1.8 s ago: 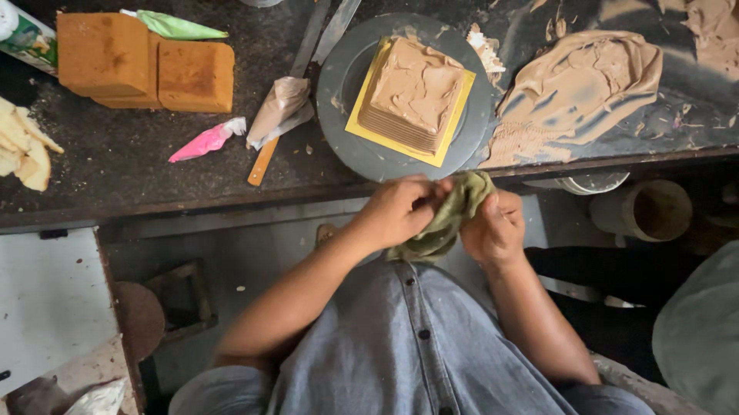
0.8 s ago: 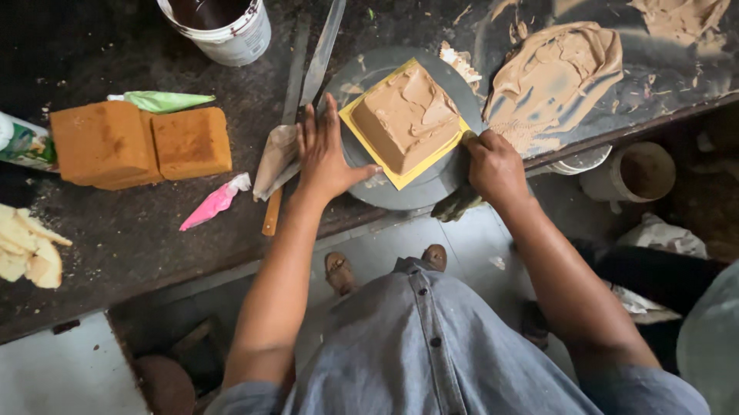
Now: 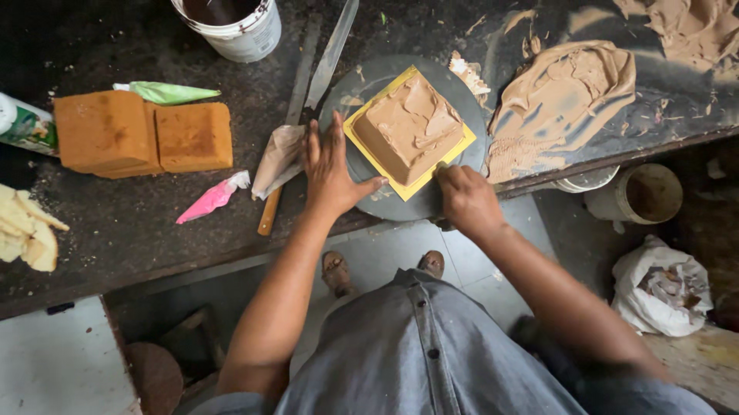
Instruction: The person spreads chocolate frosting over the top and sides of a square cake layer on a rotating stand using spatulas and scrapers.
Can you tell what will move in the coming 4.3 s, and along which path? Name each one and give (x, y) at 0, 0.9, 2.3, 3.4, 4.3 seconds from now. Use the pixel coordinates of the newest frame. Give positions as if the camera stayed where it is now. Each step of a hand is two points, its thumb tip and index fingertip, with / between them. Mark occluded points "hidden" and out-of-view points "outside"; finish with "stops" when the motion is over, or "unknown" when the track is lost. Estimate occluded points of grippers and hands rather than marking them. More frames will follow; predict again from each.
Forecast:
olive green cloth: (443, 196) (441, 218) (438, 221) (439, 221) (408, 213)
round grey cake turntable: (404, 137) (412, 136) (414, 130) (419, 129) (410, 139)
square chocolate-frosted cake on yellow board: (410, 128) (412, 123) (413, 121) (422, 124) (418, 141)
left hand: (385, 181)/(334, 113) (361, 168)/(337, 91) (371, 177)/(327, 127) (389, 205)/(337, 153) (387, 204)/(349, 157)
right hand: (450, 190)/(439, 173) (466, 180)/(454, 170) (463, 192)/(455, 178) (459, 210)/(448, 203) (417, 223)/(402, 213)

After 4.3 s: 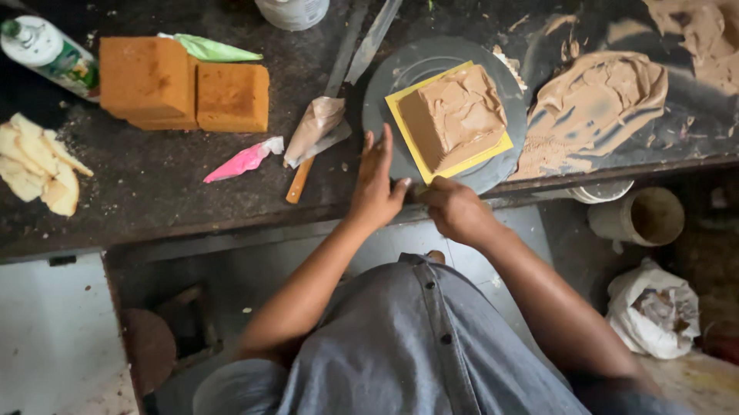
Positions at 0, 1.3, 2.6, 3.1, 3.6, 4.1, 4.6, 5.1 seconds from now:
olive green cloth: (425, 196) (130, 178) stops
round grey cake turntable: (443, 118) (423, 130) (423, 130) (423, 130) (418, 128) (421, 125) (427, 130) (439, 119)
square chocolate-frosted cake on yellow board: (453, 119) (430, 118) (430, 118) (430, 118) (423, 113) (419, 113) (424, 120) (436, 111)
long metal icing spatula: (374, 38) (374, 38) (367, 30) (370, 2) (521, 144) (522, 142) (489, 148) (466, 133)
left hand: (410, 181)/(381, 127) (293, 304)/(301, 240) (354, 74)/(339, 60) (344, 50)/(338, 48) (371, 138)/(348, 107) (339, 159)/(341, 154) (364, 188)/(361, 182) (410, 224)/(394, 201)
right hand: (439, 202)/(426, 190) (327, 246)/(302, 223) (591, 231)/(598, 201) (546, 193)/(587, 135) (511, 165)/(535, 111) (532, 196)/(539, 175) (507, 196)/(513, 179) (471, 169)/(470, 147)

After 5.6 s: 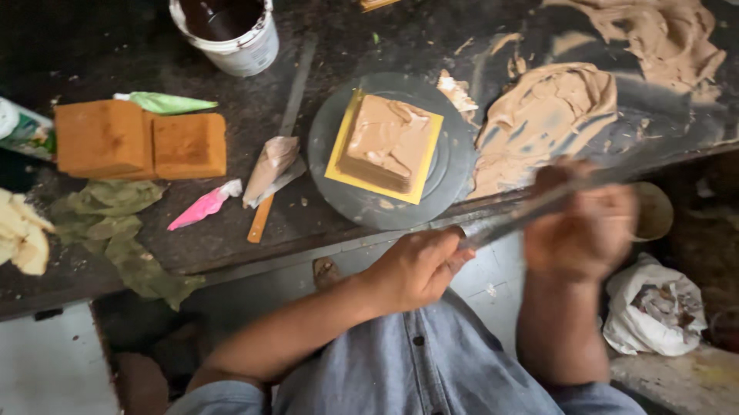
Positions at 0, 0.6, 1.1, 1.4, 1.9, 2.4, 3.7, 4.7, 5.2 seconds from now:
round grey cake turntable: (391, 150) (391, 150) (397, 148) (404, 154) (402, 157) (399, 154) (411, 152) (404, 158) (396, 159)
square chocolate-frosted cake on yellow board: (387, 142) (387, 142) (395, 141) (402, 152) (401, 156) (401, 156) (408, 152) (413, 156) (403, 152)
long metal icing spatula: (537, 207) (469, 160) (485, 134) (478, 162) (455, 172) (470, 138) (494, 141) (433, 170) (477, 129)
left hand: (466, 256)/(448, 253) (422, 223)/(421, 221) (322, 156)/(313, 158) (348, 201)/(346, 204) (363, 219)/(359, 219) (421, 262)/(414, 226) (366, 172)/(339, 150) (371, 222)/(356, 211) (459, 231)/(456, 239)
right hand: (581, 196)/(588, 191) (507, 195)/(513, 166) (500, 201)/(510, 174) (497, 215)/(503, 196) (473, 222)/(477, 204) (458, 185)/(452, 177) (499, 210)/(516, 175) (458, 219)/(462, 206) (474, 194)/(472, 194)

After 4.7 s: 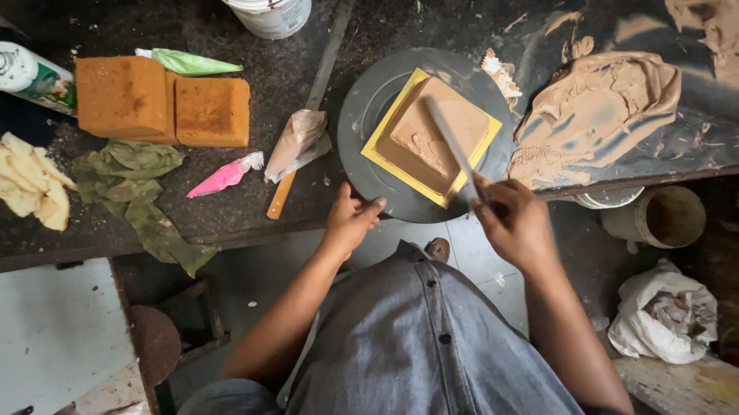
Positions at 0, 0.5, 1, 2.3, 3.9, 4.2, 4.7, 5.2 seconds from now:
long metal icing spatula: (455, 150) (511, 109) (558, 234) (605, 177) hidden (561, 184) (517, 132) (492, 132)
left hand: (384, 200)/(369, 187) (480, 218)/(475, 226) (497, 255)/(477, 245) (352, 204)/(347, 183) unknown
right hand: (476, 204)/(482, 191) (498, 180)/(497, 179) (703, 116)/(718, 107) (615, 158)/(619, 151) (514, 285)/(537, 250) (524, 250)/(552, 209) (523, 195)/(536, 170) (504, 180)/(512, 167)

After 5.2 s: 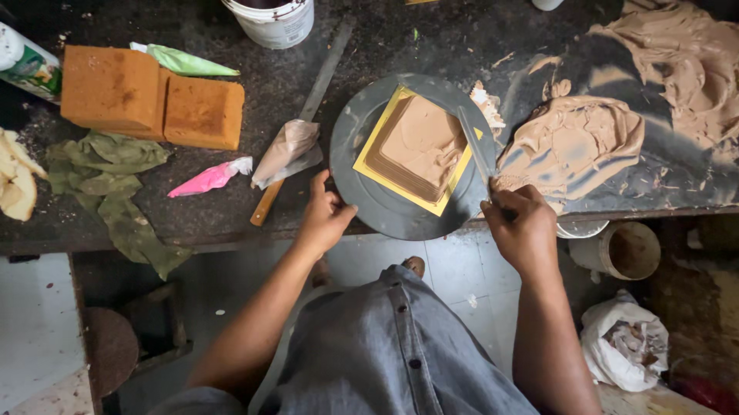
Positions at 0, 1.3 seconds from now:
round grey cake turntable: (412, 157) (429, 157)
square chocolate-frosted cake on yellow board: (418, 146) (434, 147)
long metal icing spatula: (477, 158) (531, 196)
left hand: (354, 207)/(328, 170) (438, 241)/(431, 247)
right hand: (485, 205)/(494, 194) (573, 198)/(573, 177)

